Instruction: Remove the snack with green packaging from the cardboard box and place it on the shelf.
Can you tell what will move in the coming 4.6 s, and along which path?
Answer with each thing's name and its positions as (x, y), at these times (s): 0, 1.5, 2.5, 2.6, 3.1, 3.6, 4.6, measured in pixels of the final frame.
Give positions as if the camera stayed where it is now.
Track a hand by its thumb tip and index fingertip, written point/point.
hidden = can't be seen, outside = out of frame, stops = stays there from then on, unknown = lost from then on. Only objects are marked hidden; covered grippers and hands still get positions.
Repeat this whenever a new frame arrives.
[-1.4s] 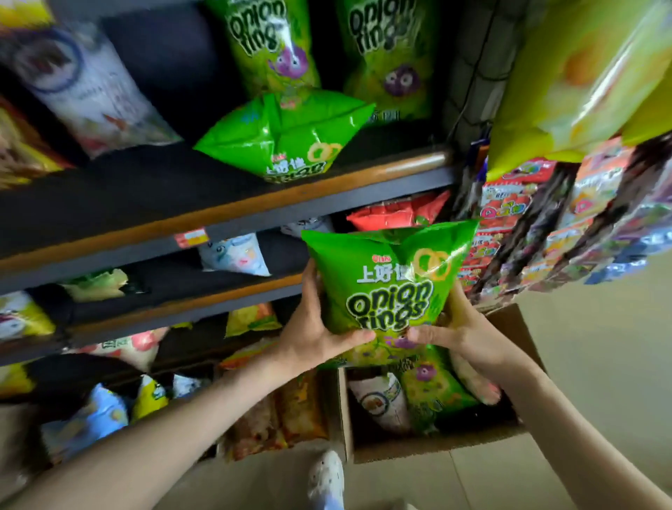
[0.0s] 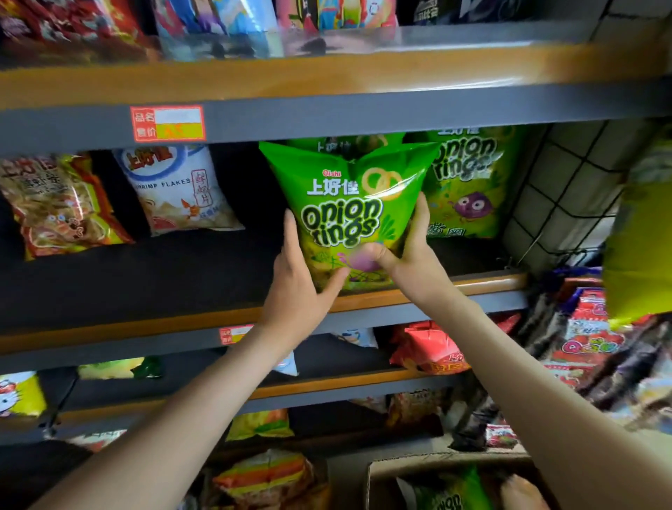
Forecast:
green onion rings bag: (344, 213) hidden (351, 222) (351, 222) (351, 222) (337, 220) (343, 230)
green onion rings bag: hidden outside (534, 341) (518, 311) (521, 232) (493, 211) (484, 226)
left hand: (348, 268)/(291, 208) outside (471, 384)/(420, 306) (453, 349)/(418, 295) (463, 278)/(424, 230) (375, 282)/(395, 218) (414, 372)/(439, 326)
right hand: (358, 245)/(408, 192) outside (483, 413)/(500, 407) (479, 369)/(501, 365) (454, 306)/(567, 251) (449, 258)/(545, 223) (468, 291)/(492, 244)

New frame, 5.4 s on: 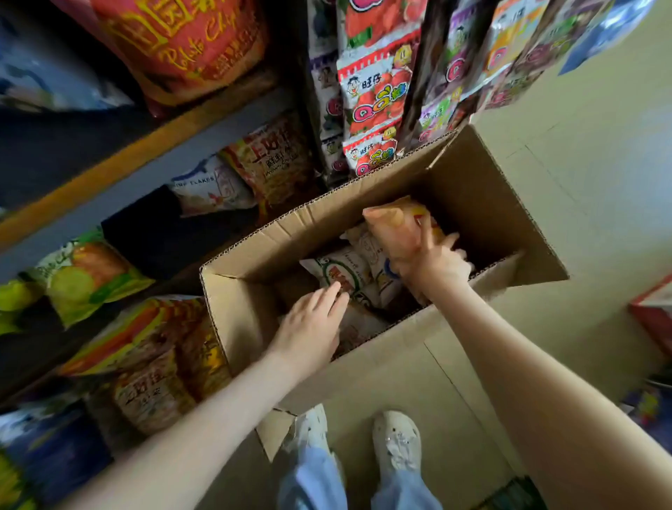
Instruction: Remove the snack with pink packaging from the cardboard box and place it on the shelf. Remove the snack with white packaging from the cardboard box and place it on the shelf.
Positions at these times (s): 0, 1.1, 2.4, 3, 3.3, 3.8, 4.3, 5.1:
pink Lay's chip bag: (404, 237) (248, 294) hidden hidden hidden hidden hidden hidden
left hand: (326, 345)/(335, 305) (288, 297)/(203, 297) unknown
right hand: (401, 265)/(430, 212) (271, 422)/(295, 288) unknown

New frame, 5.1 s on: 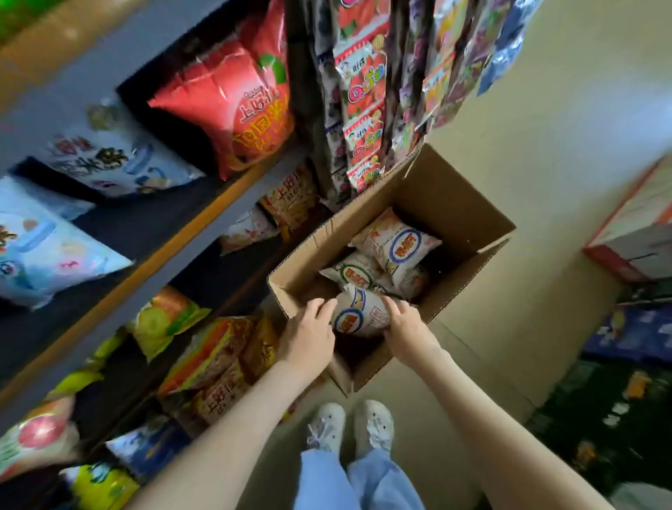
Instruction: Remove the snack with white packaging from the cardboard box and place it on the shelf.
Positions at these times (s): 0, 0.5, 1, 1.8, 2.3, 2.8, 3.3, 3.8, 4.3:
white and blue shrimp flakes bag: (359, 311) (369, 305) (349, 250) hidden hidden hidden hidden hidden outside
left hand: (327, 320)/(331, 294) (313, 300)/(320, 282) (323, 289)/(319, 226) unknown
right hand: (391, 327)/(386, 292) (355, 289)/(346, 275) (405, 229)/(396, 229) unknown

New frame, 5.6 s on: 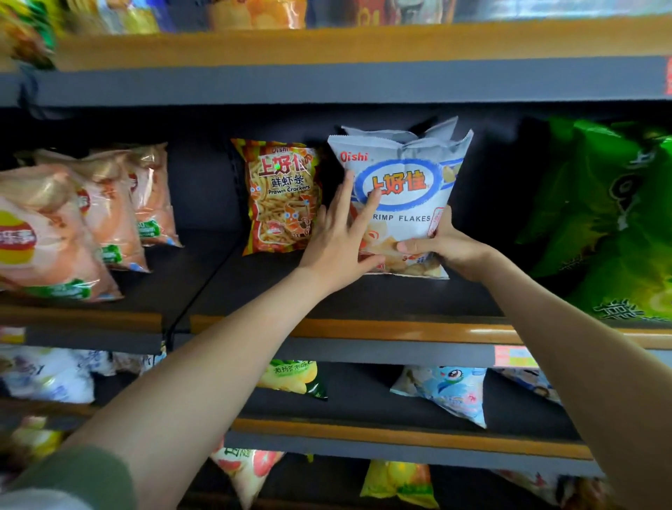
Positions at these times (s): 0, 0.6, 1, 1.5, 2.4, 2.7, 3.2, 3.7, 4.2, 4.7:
white and blue shrimp flakes bag: (399, 205) (369, 205) (369, 208) (376, 234) stops
left hand: (380, 258)/(380, 192) (377, 262)/(371, 193) (377, 266)/(375, 198) (565, 389)/(553, 325) outside outside outside outside outside outside
right hand: (391, 253)/(408, 208) (373, 256)/(380, 205) (379, 254)/(413, 193) (554, 384)/(552, 339) outside outside outside outside outside outside

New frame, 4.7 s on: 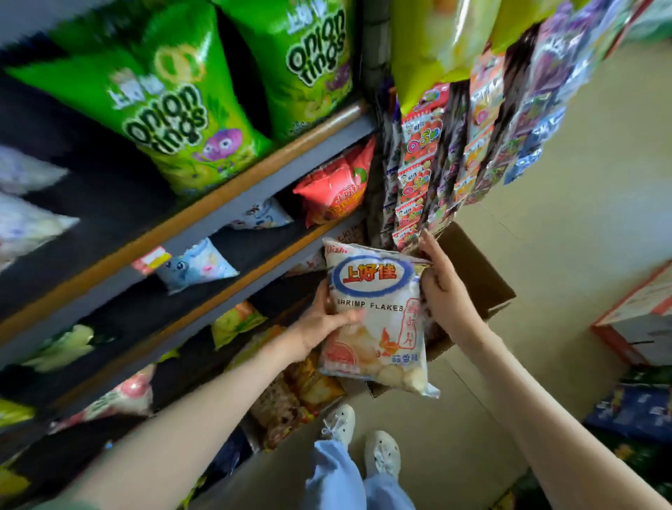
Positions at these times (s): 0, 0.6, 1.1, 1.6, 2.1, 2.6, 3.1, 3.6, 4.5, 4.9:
white and blue shrimp flakes bag: (375, 318) (97, 301) (1, 254) outside outside outside stops
white and green shrimp flakes bag: (409, 331) (409, 331) (409, 331) (409, 331) (409, 331) (409, 331) (409, 331) (422, 317) (367, 254) (168, 251)
left hand: (368, 313)/(344, 275) (38, 392)/outside outside outside outside (203, 318)/(197, 285) (380, 310)/(391, 281) (360, 286)/(374, 261) (344, 272)/(287, 217) (217, 283)/(187, 260)
right hand: (425, 271)/(421, 232) (91, 394)/(76, 303) outside outside outside (210, 286)/(228, 247) (422, 333)/(425, 299) (392, 335)/(388, 320) (399, 229)/(402, 228) (238, 211)/(228, 206)

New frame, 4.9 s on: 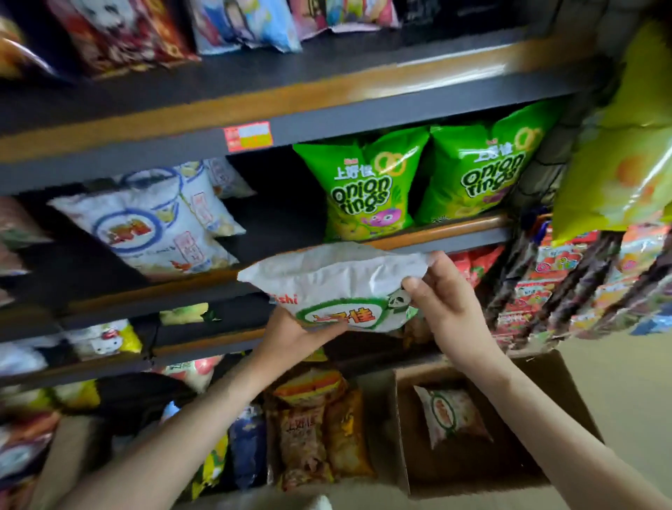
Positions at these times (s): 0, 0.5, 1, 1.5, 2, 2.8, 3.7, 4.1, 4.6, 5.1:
white and blue shrimp flakes bag: (147, 231) (147, 231) (170, 221) (194, 207) (190, 211) (180, 207) (177, 230) (177, 230) hidden hidden
white and green shrimp flakes bag: (341, 289) (263, 221) (254, 195) (248, 176) (272, 162) (264, 150) (265, 159) (265, 159) hidden hidden
left hand: (347, 322)/(334, 295) (254, 249)/(232, 222) (190, 247)/(173, 224) (202, 239)/(162, 203) (208, 231)/(185, 200) (190, 230)/(168, 198) (217, 252)/(211, 228) (373, 375)/(389, 360) (443, 424)/(463, 404) (456, 437)/(460, 400)
right hand: (400, 281)/(397, 276) (293, 240)/(310, 204) (230, 233)/(287, 186) (229, 190)/(271, 151) (256, 185)/(268, 178) (256, 160)/(243, 117) (247, 221)/(246, 180) (412, 367)/(425, 353) (507, 500)/(534, 483) (465, 460)/(484, 430)

